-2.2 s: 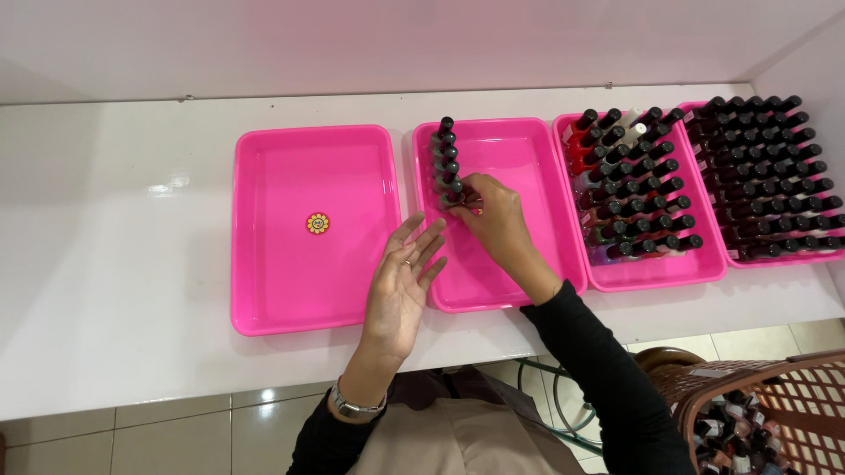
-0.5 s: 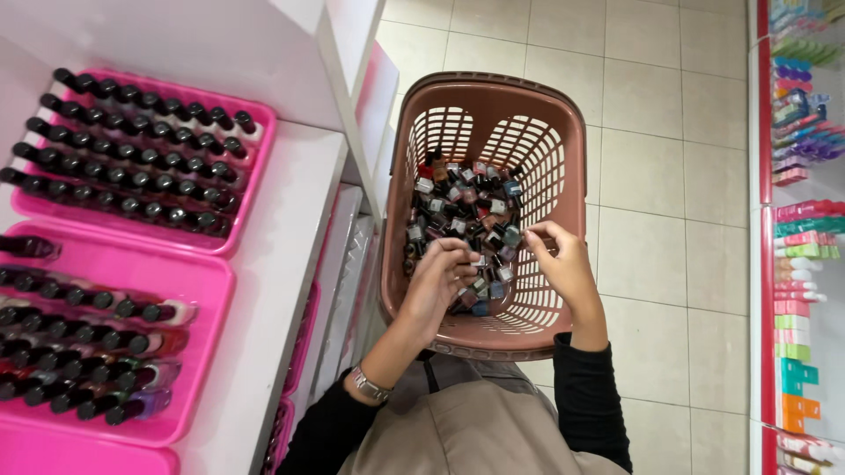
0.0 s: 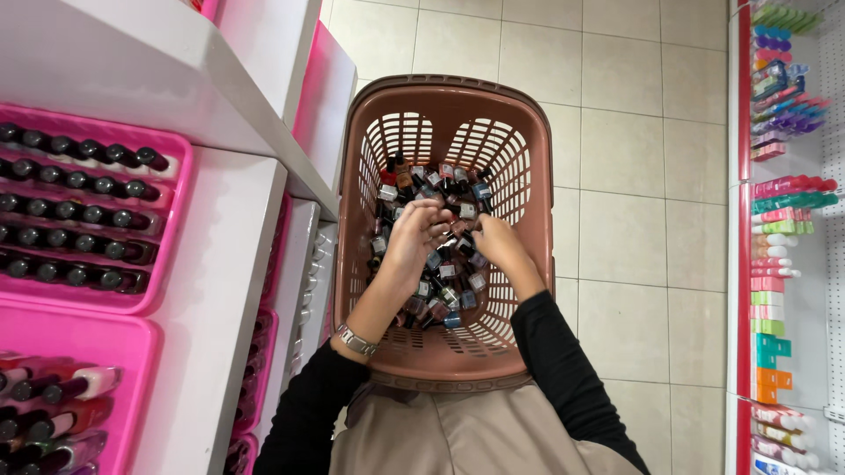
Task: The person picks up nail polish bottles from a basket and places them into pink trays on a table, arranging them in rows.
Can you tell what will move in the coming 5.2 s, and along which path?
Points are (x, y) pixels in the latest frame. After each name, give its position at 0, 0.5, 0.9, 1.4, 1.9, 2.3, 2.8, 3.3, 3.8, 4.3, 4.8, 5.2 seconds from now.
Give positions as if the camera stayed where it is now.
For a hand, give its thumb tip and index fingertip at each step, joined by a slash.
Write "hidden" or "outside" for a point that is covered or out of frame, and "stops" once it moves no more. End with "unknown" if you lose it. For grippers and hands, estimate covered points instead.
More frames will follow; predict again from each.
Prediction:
dark teal nail polish bottle: hidden hidden (449, 214) (420, 219) (419, 218) (408, 217) (413, 214) (404, 213) hidden hidden hidden hidden
pale mint nail polish bottle: hidden hidden hidden hidden hidden (458, 199) (455, 200) (389, 164) (367, 177) (369, 182) (358, 189) (348, 186)
left hand: (433, 211)/(436, 204) (406, 209)/(410, 205) (407, 200)/(410, 196) (419, 195)/(422, 195) (420, 196)/(421, 195) (408, 197)/(415, 197) (413, 203)/(418, 188) (397, 196)/(404, 188) (416, 202)/(405, 195) (406, 195)/(396, 195) (396, 196)/(382, 198) (384, 189)/(370, 194)
right hand: (472, 238)/(475, 232) (478, 247)/(478, 236) (434, 220)/(448, 222) (466, 197)/(464, 194) (479, 245)/(480, 235) (472, 249)/(477, 228) (468, 229)/(479, 199) (438, 207)/(438, 183) (413, 213)/(418, 198) (448, 287)/(455, 282) (441, 293)/(447, 294) (438, 247)/(426, 220)

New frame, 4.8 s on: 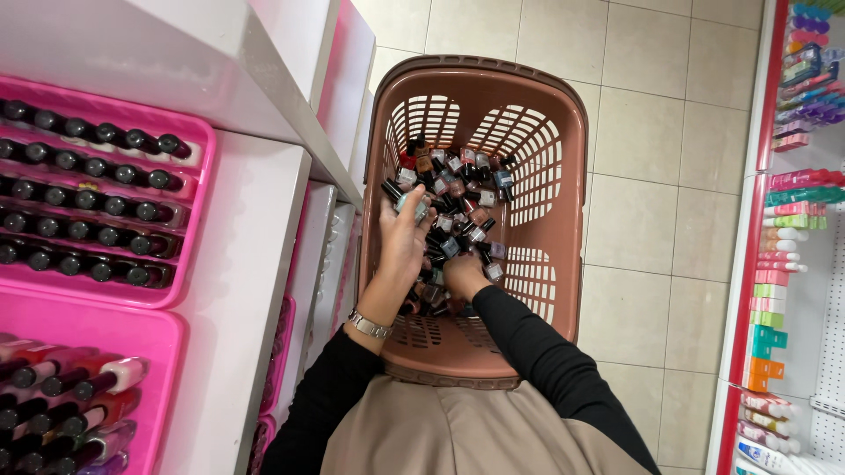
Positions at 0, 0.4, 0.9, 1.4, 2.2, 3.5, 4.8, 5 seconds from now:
pale mint nail polish bottle: (407, 202) (397, 198) (397, 199) (401, 197) (390, 200) (389, 187) (368, 141) (376, 148)
olive green nail polish bottle: hidden (450, 232) (461, 209) (473, 209) hidden hidden hidden hidden
left hand: (423, 188)/(406, 188) (412, 181)/(395, 184) (412, 183)/(396, 184) (416, 186)/(400, 187) (411, 185)/(395, 186) (404, 183)/(384, 179) (391, 180)/(373, 181) (392, 181)/(375, 182)
right hand: (453, 279)/(459, 280) (460, 240)/(447, 210) (462, 214)/(443, 202) (468, 190)/(432, 194) (440, 269)/(436, 262) (476, 268)/(480, 258) (442, 209)/(438, 199) (445, 202)/(442, 196)

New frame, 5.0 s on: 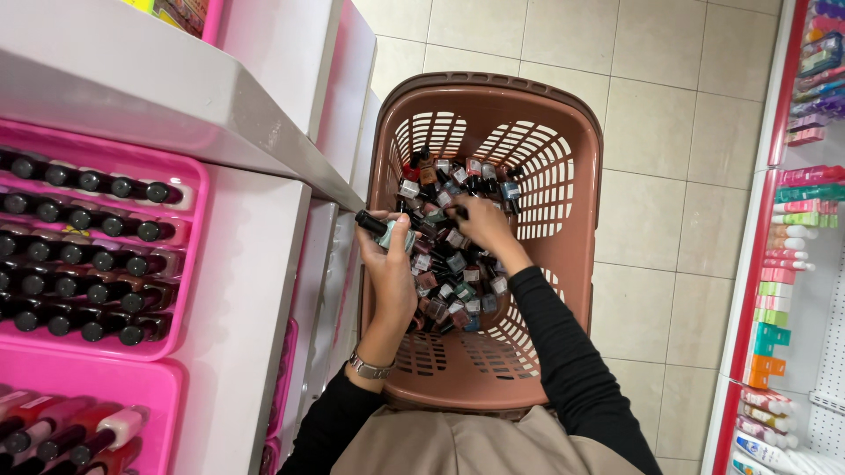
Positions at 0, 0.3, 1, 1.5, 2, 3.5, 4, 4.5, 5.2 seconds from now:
dark teal nail polish bottle: hidden hidden (461, 247) (461, 247) (453, 242) (328, 434) outside outside outside
pale mint nail polish bottle: (388, 231) (402, 230) (451, 253) (448, 254) (444, 253) (316, 461) outside outside outside
grey-teal nail polish bottle: hidden (468, 235) (488, 261) (477, 249) (470, 244) (351, 418) outside outside outside
left hand: (400, 215)/(381, 214) (417, 217)/(401, 213) (486, 263)/(478, 245) (482, 256)/(478, 236) (469, 250)/(461, 234) (315, 451)/(338, 385) outside outside outside
right hand: (452, 220)/(449, 213) (487, 220)/(485, 238) (495, 226)/(499, 250) (465, 254)/(469, 258) (450, 300)/(458, 272) (371, 435)/(366, 376) outside outside outside

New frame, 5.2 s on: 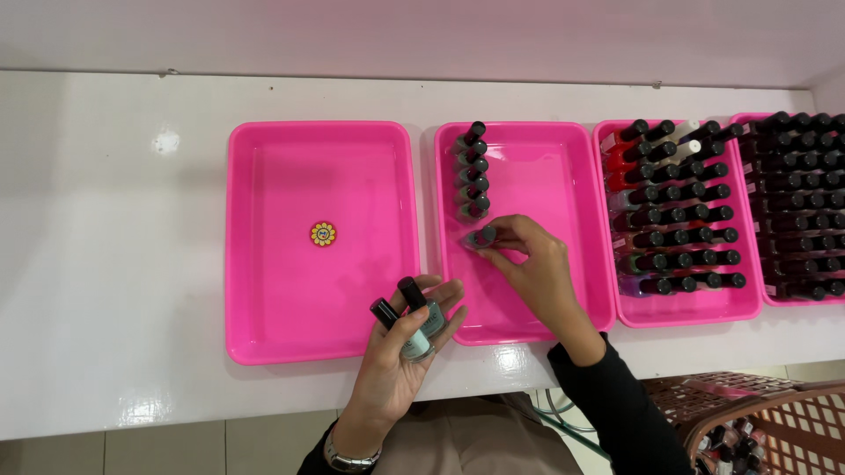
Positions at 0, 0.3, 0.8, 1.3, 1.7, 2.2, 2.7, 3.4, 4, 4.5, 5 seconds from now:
grey-teal nail polish bottle: (479, 239) (477, 234) (524, 202) (525, 202) (525, 202) (525, 202) (525, 202) (475, 190) stops
dark grey-green nail polish bottle: (474, 208) (474, 208) (474, 208) (471, 207) (476, 246) stops
dark grey-green nail polish bottle: (474, 189) (474, 189) (474, 189) (474, 189) (474, 189) (469, 190) (474, 214) stops
right hand: (479, 252)/(486, 231) (475, 245)/(485, 227) (519, 217)/(536, 201) (469, 212)/(484, 199) (474, 251)/(485, 240) (466, 190)/(474, 178) (527, 208)/(534, 182) (493, 204)/(485, 186) (510, 196)/(509, 188) (480, 219)/(476, 204) (485, 217)/(478, 202)

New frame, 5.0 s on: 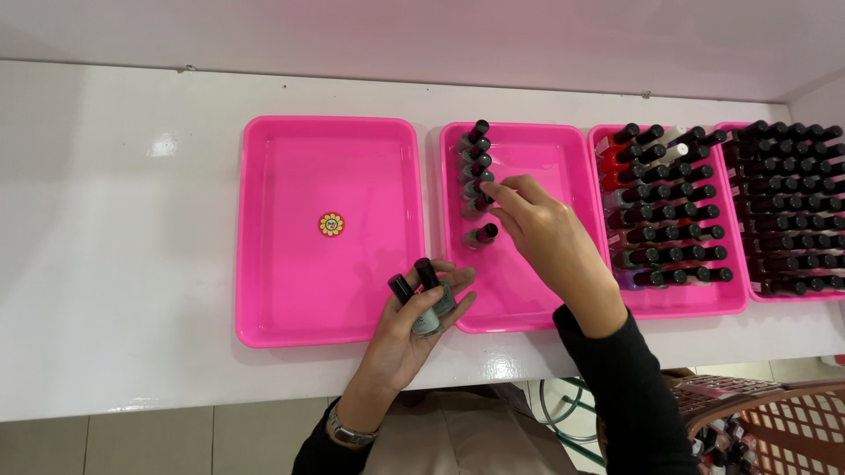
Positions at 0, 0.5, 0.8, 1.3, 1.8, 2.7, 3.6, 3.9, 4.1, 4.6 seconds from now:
dark teal nail polish bottle: (434, 288) (434, 287) (434, 287) (440, 295) (499, 249) (482, 236) (531, 222) (542, 215) stops
pale mint nail polish bottle: (415, 306) (414, 305) (414, 305) (415, 311) (399, 308) (416, 323) (408, 312) stops
dark grey-green nail polish bottle: (481, 235) (480, 233) (480, 218) (482, 218) (482, 218) (482, 218) (482, 218) (483, 217) (486, 232) (484, 251)
dark grey-green nail polish bottle: (478, 205) (481, 200) (481, 200) (481, 200) (481, 200) (481, 200) (481, 200) (479, 200) (482, 215) (482, 234)
left hand: (442, 290)/(449, 266) (442, 290)/(451, 267) (439, 289)/(451, 265) (442, 301)/(463, 260) (416, 286)/(439, 268) (436, 301)/(458, 288) (427, 289)/(449, 277) stops
right hand: (492, 210)/(486, 196) (478, 251)/(488, 234) (478, 238)/(493, 226) (453, 321)/(459, 287) (496, 267)/(506, 243) (481, 253)/(498, 232) (500, 230)/(519, 212) (473, 200)/(491, 196) (475, 214)/(491, 212) (473, 235)/(492, 227)

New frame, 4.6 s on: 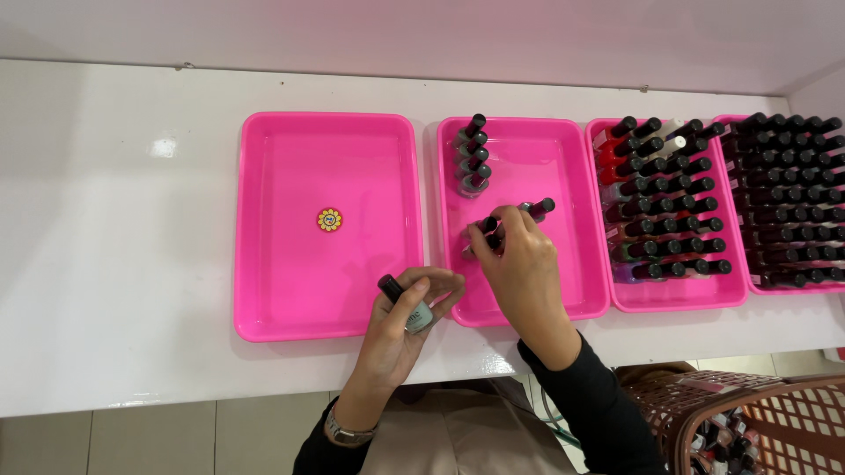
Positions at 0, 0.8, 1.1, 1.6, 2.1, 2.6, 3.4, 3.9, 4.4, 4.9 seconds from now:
dark teal nail polish bottle: (537, 210) (509, 204) (485, 200) (479, 194) stops
pale mint nail polish bottle: (407, 305) (408, 306) (408, 306) (408, 305) (407, 305) (406, 306) (405, 306) (407, 306) (539, 343) (607, 356)
dark grey-green nail polish bottle: (481, 228) (482, 224) (482, 224) (482, 224) (484, 224) (480, 213) (481, 212) (481, 209) (489, 212) (489, 212)
left hand: (427, 280)/(448, 270) (427, 283)/(447, 275) (427, 283)/(447, 277) (427, 281)/(444, 278) (427, 283)/(444, 282) (428, 283)/(443, 283) (426, 283)/(441, 284) (427, 283)/(441, 285) (565, 330)/(581, 336) (634, 347)/(638, 312)
right hand: (472, 229)/(491, 221) (509, 215)/(514, 197) (497, 217)/(493, 191) (491, 210)/(491, 190) (472, 258)/(490, 213) (467, 245)/(490, 212) (471, 249)/(490, 211) (476, 243)/(495, 208) (582, 320)/(594, 292) (600, 382)/(603, 343)

